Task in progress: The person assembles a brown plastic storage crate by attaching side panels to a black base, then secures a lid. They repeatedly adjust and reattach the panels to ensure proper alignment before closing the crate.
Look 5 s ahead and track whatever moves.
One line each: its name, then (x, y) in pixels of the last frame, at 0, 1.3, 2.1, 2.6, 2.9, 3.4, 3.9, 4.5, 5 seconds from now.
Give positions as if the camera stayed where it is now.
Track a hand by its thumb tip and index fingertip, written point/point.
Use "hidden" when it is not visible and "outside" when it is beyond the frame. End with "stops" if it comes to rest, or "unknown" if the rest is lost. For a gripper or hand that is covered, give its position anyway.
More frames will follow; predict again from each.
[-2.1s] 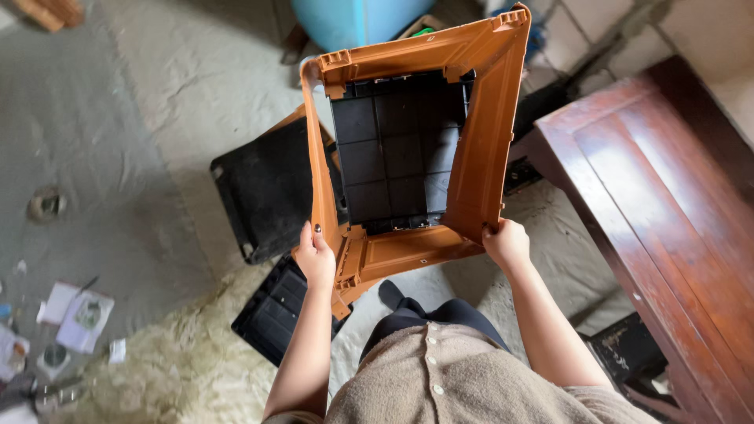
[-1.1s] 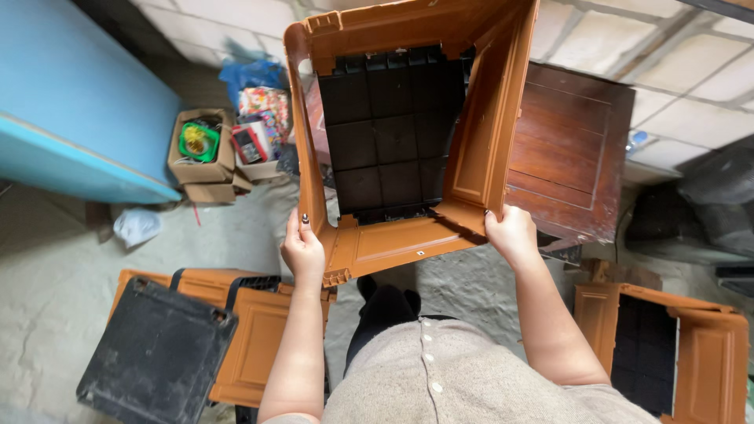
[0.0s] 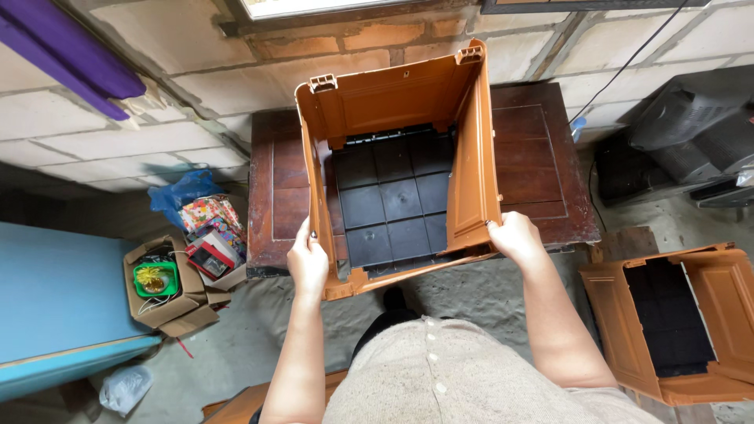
brown plastic crate with black base: (395, 192) (432, 154) (472, 68) stops
brown plastic panel with latch: (474, 165) (514, 144) (520, 152) (445, 150) (439, 155) (443, 153) (442, 146) (470, 153) (546, 188)
brown plastic panel with curved edges: (316, 188) (303, 169) (312, 187) stops
left hand: (312, 236)/(310, 213) (344, 199)/(313, 177) (455, 205)/(450, 183) (379, 204)/(381, 186) (375, 209)/(379, 191) (386, 203)/(378, 191) (384, 200)/(375, 193) (402, 191)/(396, 185) (469, 204)/(461, 193)
right hand: (489, 222)/(494, 226) (564, 193)/(550, 187) (639, 248)/(613, 240) (540, 203)/(515, 199) (519, 188)/(503, 179) (519, 188)/(505, 177) (523, 185)/(514, 177) (545, 202)/(536, 196) (605, 261)/(596, 252)

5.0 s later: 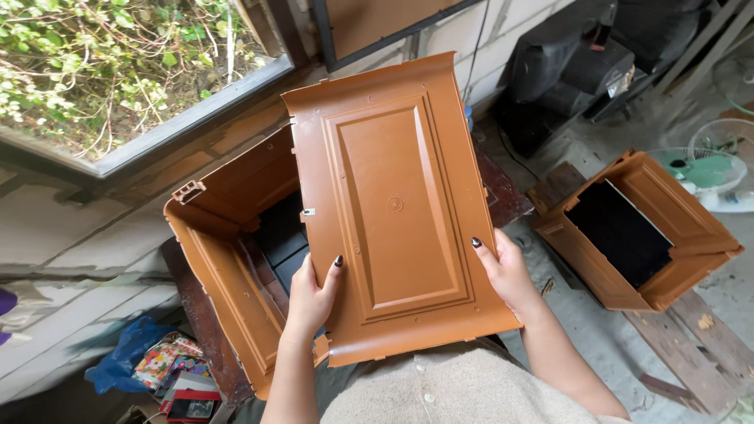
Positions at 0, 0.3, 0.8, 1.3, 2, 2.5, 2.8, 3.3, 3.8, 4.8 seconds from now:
brown plastic panel with latch: (395, 210) (445, 210) (508, 193) (497, 188) (461, 179) (447, 175) (440, 179) (437, 182) (433, 183) (431, 179)
left hand: (339, 260)/(331, 252) (403, 254)/(393, 246) (488, 232)/(476, 224) (486, 233)/(472, 230) (445, 197)/(439, 198) (440, 193)/(432, 193) (439, 203)/(431, 203) (437, 212)/(427, 212) (439, 216)/(423, 218) (468, 222)/(450, 212)
right hand: (475, 242)/(467, 236) (538, 246)/(527, 242) (618, 214)/(603, 209) (607, 186)/(591, 189) (529, 160)/(520, 164) (509, 150)/(502, 155) (500, 150)/(492, 155) (493, 156)/(486, 157) (491, 167)/(486, 161) (483, 181)/(475, 166)

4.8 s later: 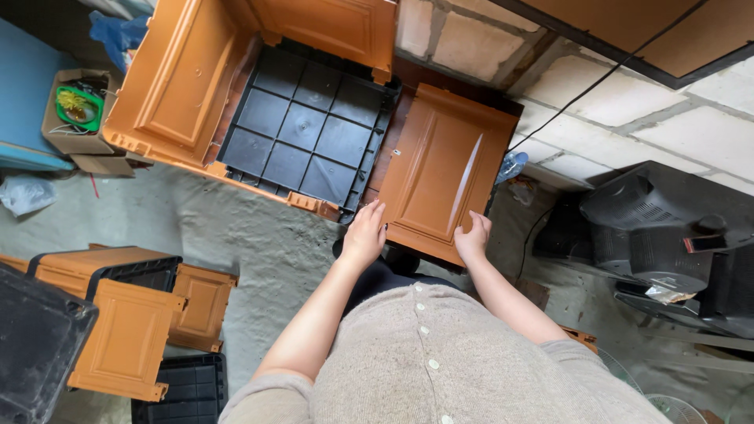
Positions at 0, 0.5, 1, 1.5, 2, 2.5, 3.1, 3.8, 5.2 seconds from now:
brown plastic crate with black base: (297, 120) (297, 120) (297, 120) (297, 120) (288, 104) (283, 101) (289, 97) (289, 86) (257, 73)
brown plastic panel with latch: (443, 173) (442, 154) stops
brown plastic panel with curved edges: (186, 68) (186, 68) (186, 68) (186, 68) (167, 52) (163, 44) (185, 45) (203, 34) (170, 20)
left hand: (383, 227)/(382, 204) (323, 238)/(328, 219) (215, 250)/(198, 219) (172, 237)/(150, 204) (200, 172)/(198, 149) (211, 160)/(213, 146) (117, 87)/(112, 62) (115, 82)/(126, 56) (113, 80)/(123, 56)
right hand: (459, 224)/(472, 208) (376, 235)/(378, 201) (281, 236)/(280, 194) (263, 215)/(261, 182) (245, 177)/(243, 163) (243, 175)/(238, 163) (204, 163)/(205, 143) (167, 134)/(165, 124) (168, 135)/(168, 130)

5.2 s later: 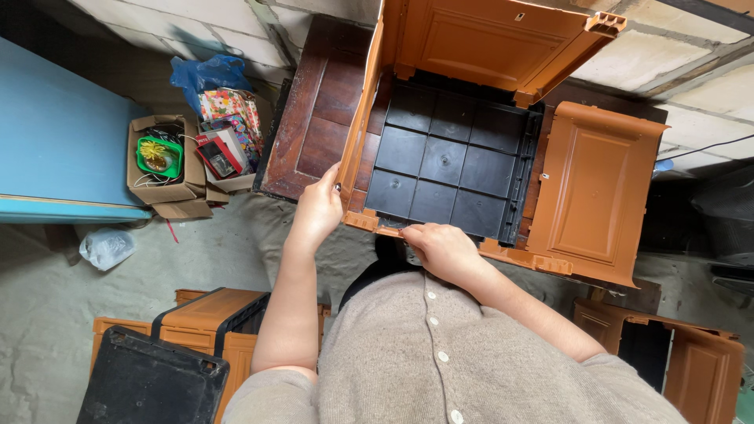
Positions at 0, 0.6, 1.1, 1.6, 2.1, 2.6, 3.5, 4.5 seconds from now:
brown plastic crate with black base: (444, 153) (445, 154) (443, 152) (463, 151) (479, 163) (467, 161) (454, 161) (437, 161)
brown plastic panel with curved edges: (364, 112) (363, 112) (354, 123) (368, 117) (380, 136) (364, 150) (354, 166) (343, 189)
left hand: (335, 189)/(339, 161) (333, 187)/(337, 157) (333, 199)/(330, 167) (395, 250)/(399, 205) (393, 254)/(385, 239) (404, 262)/(394, 250) (410, 227)/(406, 206) (332, 174)/(317, 139)
right hand: (412, 244)/(408, 238) (411, 244)/(406, 238) (411, 252)/(406, 240) (521, 273)/(535, 237) (530, 270)/(547, 242) (539, 241)/(550, 214) (553, 245)/(569, 207) (530, 206)/(583, 183)

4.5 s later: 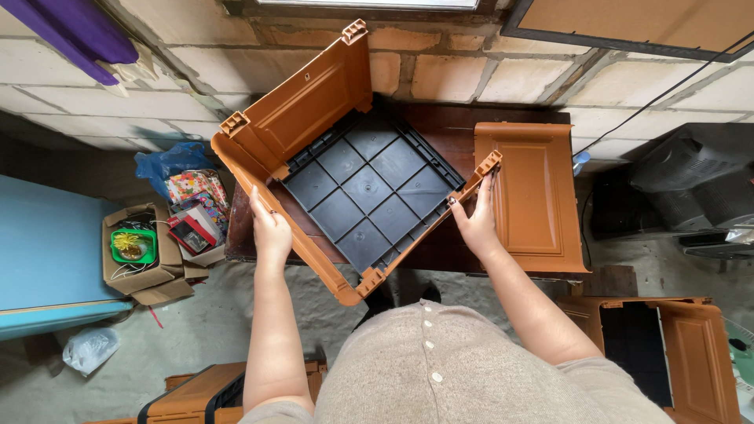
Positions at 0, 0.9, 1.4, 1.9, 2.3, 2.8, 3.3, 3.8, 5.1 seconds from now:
brown plastic crate with black base: (363, 183) (364, 184) (372, 184) (377, 183) (378, 183) (381, 181) (390, 176) (392, 173) (399, 168)
brown plastic panel with curved edges: (286, 226) (311, 246) (328, 244) (334, 248) (337, 247) (341, 247) (356, 244) (379, 241) (391, 239)
left hand: (273, 214)/(252, 187) (300, 234)/(291, 207) (322, 236)/(329, 215) (325, 211)/(319, 192) (280, 201)/(265, 181) (273, 213)/(273, 189) (293, 215)/(292, 192) (318, 209)/(319, 191) (340, 209)/(343, 194)
right hand: (452, 203)/(489, 172) (468, 168)/(490, 131) (478, 153)/(495, 116) (425, 271)/(432, 235) (429, 278)/(432, 247) (438, 272)/(435, 245) (460, 257)/(456, 232) (484, 239)/(480, 213) (503, 236)/(523, 207)

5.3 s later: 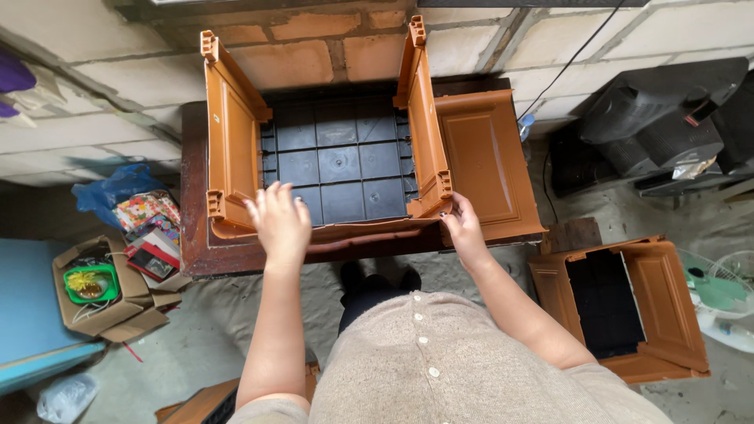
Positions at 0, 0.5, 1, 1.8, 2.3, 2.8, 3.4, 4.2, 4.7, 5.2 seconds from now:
brown plastic panel with curved edges: (339, 228) (357, 230) (359, 233) (364, 229) (363, 229) (364, 232) (365, 230) (371, 256) (362, 255) (349, 260)
left hand: (296, 199)/(286, 185) (460, 188)/(465, 163) (455, 206)/(453, 183) (453, 208)/(453, 183) (455, 207)/(454, 182) (461, 203)/(456, 183) (462, 191)/(466, 187) (463, 172)/(466, 168) (360, 232)/(367, 202) (220, 278)/(223, 274)
right hand: (445, 214)/(447, 192) (435, 216)/(447, 199) (450, 217)/(455, 208) (444, 223)/(445, 202) (447, 224)/(447, 202) (451, 219)/(450, 203) (452, 220)/(444, 226) (466, 254)/(456, 251) (455, 248)/(451, 244) (450, 236)/(447, 242)

